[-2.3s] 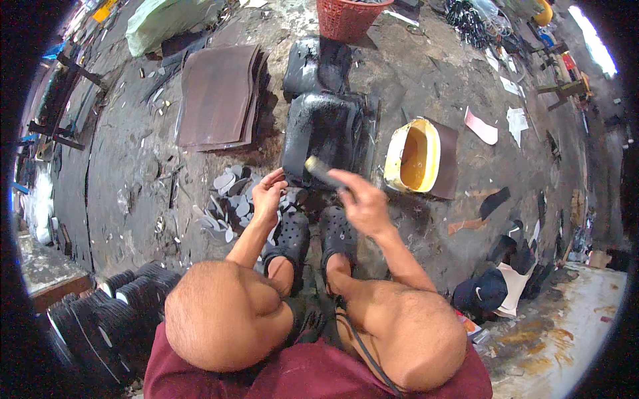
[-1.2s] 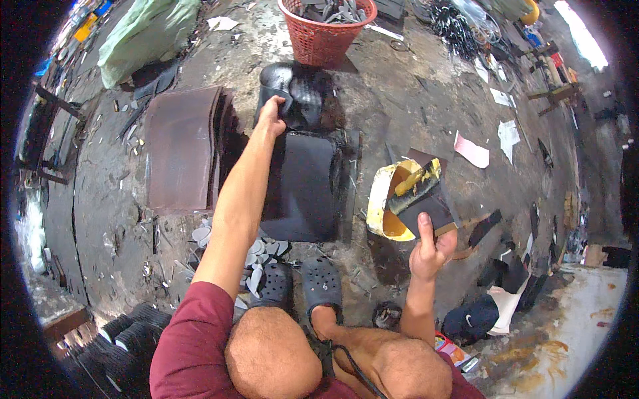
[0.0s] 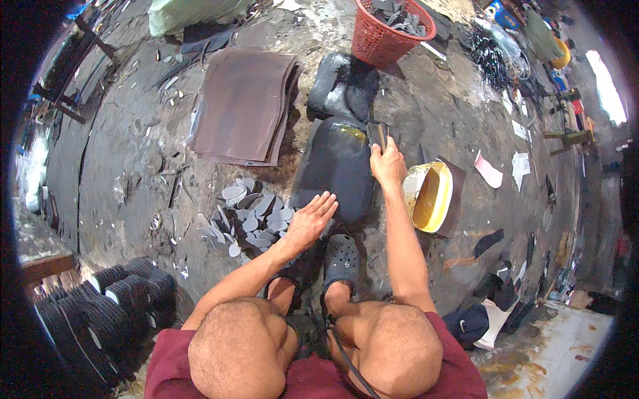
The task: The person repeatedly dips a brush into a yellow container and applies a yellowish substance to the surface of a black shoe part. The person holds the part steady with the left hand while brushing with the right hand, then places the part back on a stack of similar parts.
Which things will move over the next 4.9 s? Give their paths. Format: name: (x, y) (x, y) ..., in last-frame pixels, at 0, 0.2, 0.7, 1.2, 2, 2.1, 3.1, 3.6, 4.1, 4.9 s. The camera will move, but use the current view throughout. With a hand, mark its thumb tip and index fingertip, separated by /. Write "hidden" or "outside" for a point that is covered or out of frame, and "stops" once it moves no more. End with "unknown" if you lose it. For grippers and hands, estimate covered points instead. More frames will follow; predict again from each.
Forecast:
flat dark glue brush: (373, 138) (353, 113) (313, 164) (295, 196) (351, 128) (353, 126) (369, 152) (349, 206) (366, 136) (333, 180)
left hand: (323, 220)/(336, 202) (321, 224)/(334, 206) (322, 222)/(335, 204) (331, 252)/(351, 237) (329, 230)/(338, 216) (327, 231)/(338, 216) (321, 213)/(337, 198) (302, 197)/(308, 180) (317, 209)/(307, 213) (291, 211)/(288, 193)
right hand: (377, 146)/(386, 139) (352, 124)/(358, 115) (322, 159)/(306, 149) (309, 200)/(301, 190) (360, 141)/(345, 135) (362, 138)/(348, 132) (377, 166)/(380, 149) (364, 219)/(355, 205) (372, 149)/(372, 134) (347, 190)/(333, 178)

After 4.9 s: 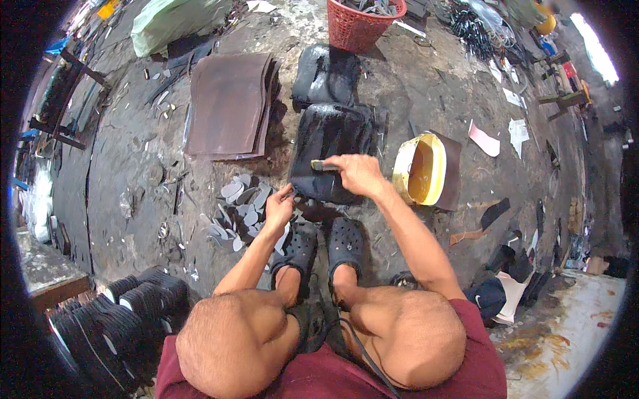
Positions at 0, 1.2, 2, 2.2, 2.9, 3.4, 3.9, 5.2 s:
flat dark glue brush: (326, 165) (411, 146) (445, 162) (458, 170) (455, 173) (474, 153) (340, 122) (293, 188)
black rubber sheet: (329, 151) (336, 147) (325, 78) stops
left hand: (289, 201)/(285, 184) (328, 158)/(315, 148) (300, 84)/(284, 87) (315, 127)/(291, 109) (316, 182)/(298, 151) (311, 204)/(324, 184) (316, 209)/(326, 192) (341, 247)/(360, 233)
right hand: (340, 173)/(326, 162) (411, 156)/(419, 141) (445, 167)/(447, 165) (457, 172)/(461, 170) (451, 176)/(462, 165) (478, 165)/(480, 150) (346, 129)/(352, 116) (307, 191)/(298, 184)

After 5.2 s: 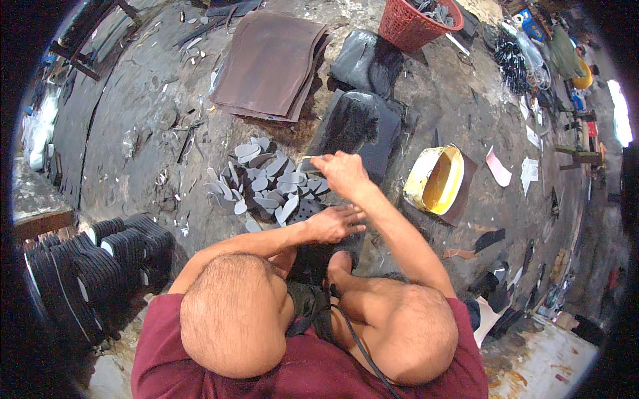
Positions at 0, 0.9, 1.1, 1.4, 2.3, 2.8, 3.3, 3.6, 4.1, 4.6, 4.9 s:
flat dark glue brush: (313, 164) (352, 101) (348, 111) (371, 111) (388, 119) (361, 188) (338, 140) (361, 116) (343, 182) (397, 163) (441, 148)
left hand: (343, 234)/(365, 225) (343, 199)/(354, 191) (342, 199)/(352, 191) (343, 199)/(353, 191) (340, 188)/(354, 178) (304, 162)/(303, 147) (306, 170)/(303, 153) (310, 169)/(307, 153) (309, 171)/(309, 155) (310, 155)/(314, 151) (343, 136)/(344, 137)
right hand: (326, 170)/(318, 161) (374, 102)/(356, 94) (368, 106)/(351, 107) (390, 118)/(371, 117) (393, 132)/(396, 119) (369, 198)/(362, 185) (360, 139)/(348, 126) (368, 124)/(359, 112) (348, 194)/(336, 180) (396, 178)/(401, 160) (440, 155)/(449, 142)

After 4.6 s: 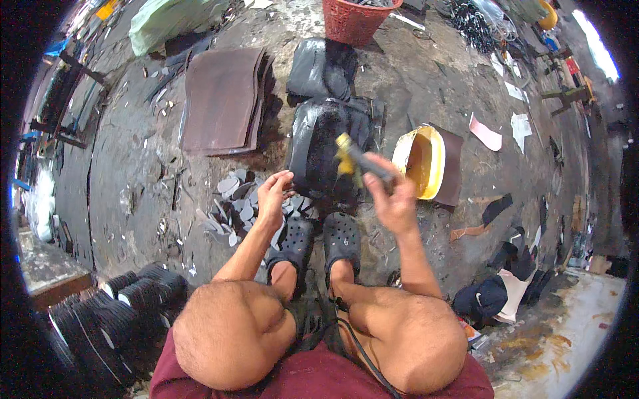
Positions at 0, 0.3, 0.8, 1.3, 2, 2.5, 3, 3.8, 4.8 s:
flat dark glue brush: (362, 162) (404, 133) (422, 137) (435, 135) (370, 92) (358, 127) (285, 170) (306, 128) (295, 192)
black rubber sheet: (326, 149) (335, 146) (341, 125) (329, 71) (322, 70) stops
left hand: (286, 174)/(290, 170) (311, 148)/(315, 149) (328, 115)/(327, 96) (297, 72)/(294, 60) (312, 201)/(322, 176) (313, 206)/(326, 187) (315, 208)/(326, 188) (321, 205)/(332, 184) (353, 238)/(360, 228)
right hand: (366, 177)/(366, 158) (404, 140)/(412, 124) (418, 145)/(427, 131) (431, 141)/(439, 128) (374, 94)/(381, 80) (357, 131)/(368, 121) (299, 154)/(287, 152) (313, 137)/(313, 131) (305, 200)/(300, 192)

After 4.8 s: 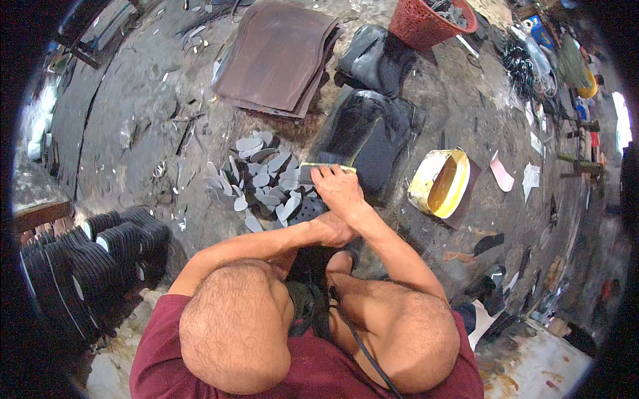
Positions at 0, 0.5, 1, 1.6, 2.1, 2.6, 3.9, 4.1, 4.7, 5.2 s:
flat dark glue brush: (319, 173) (367, 126) (385, 114) (397, 140) (379, 163) (360, 199) (345, 189) (347, 187) (421, 168) (437, 168)
left hand: (360, 233)/(368, 224) (349, 196)/(361, 183) (343, 194)/(358, 182) (343, 188)/(360, 176) (333, 177)/(351, 165) (311, 172)/(309, 156) (312, 180)/(311, 159) (312, 177)/(313, 157) (329, 164)/(327, 154) (354, 173)/(332, 145)
right hand: (327, 183)/(324, 174) (387, 125)/(372, 114) (402, 122)/(386, 116) (403, 155)/(407, 138) (389, 174)/(383, 160) (373, 206)/(368, 191) (346, 200)/(337, 185) (344, 201)/(336, 185) (420, 188)/(427, 169) (431, 174)/(439, 160)

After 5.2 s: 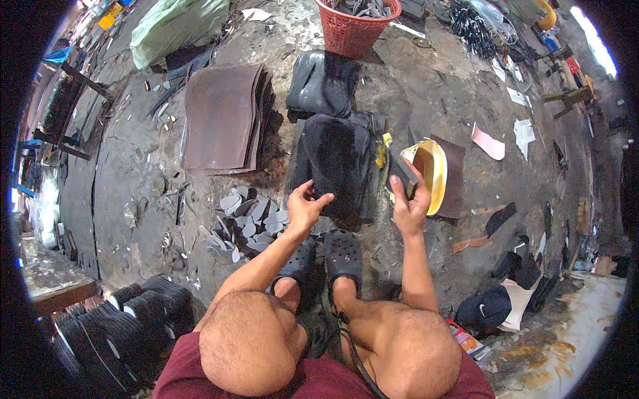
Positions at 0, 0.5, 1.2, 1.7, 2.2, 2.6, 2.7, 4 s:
flat dark glue brush: (399, 169) (424, 175) (441, 174) (410, 144) (335, 144) (324, 151) (332, 145) (329, 211)
black rubber sheet: (334, 164) (336, 133) (327, 82) (321, 84) stops
left hand: (331, 199)/(305, 178) (328, 154)/(322, 132) (313, 92)/(300, 86) (321, 203)/(323, 184) (317, 221)/(328, 205) (315, 223)/(326, 205) (317, 222)/(326, 205) (294, 205)/(289, 193)
right hand: (394, 177)/(399, 160) (420, 183)/(428, 166) (438, 183)/(449, 167) (409, 154)/(416, 135) (335, 157)/(324, 140) (340, 151)/(327, 141) (346, 147)/(335, 136) (350, 208)/(332, 205)

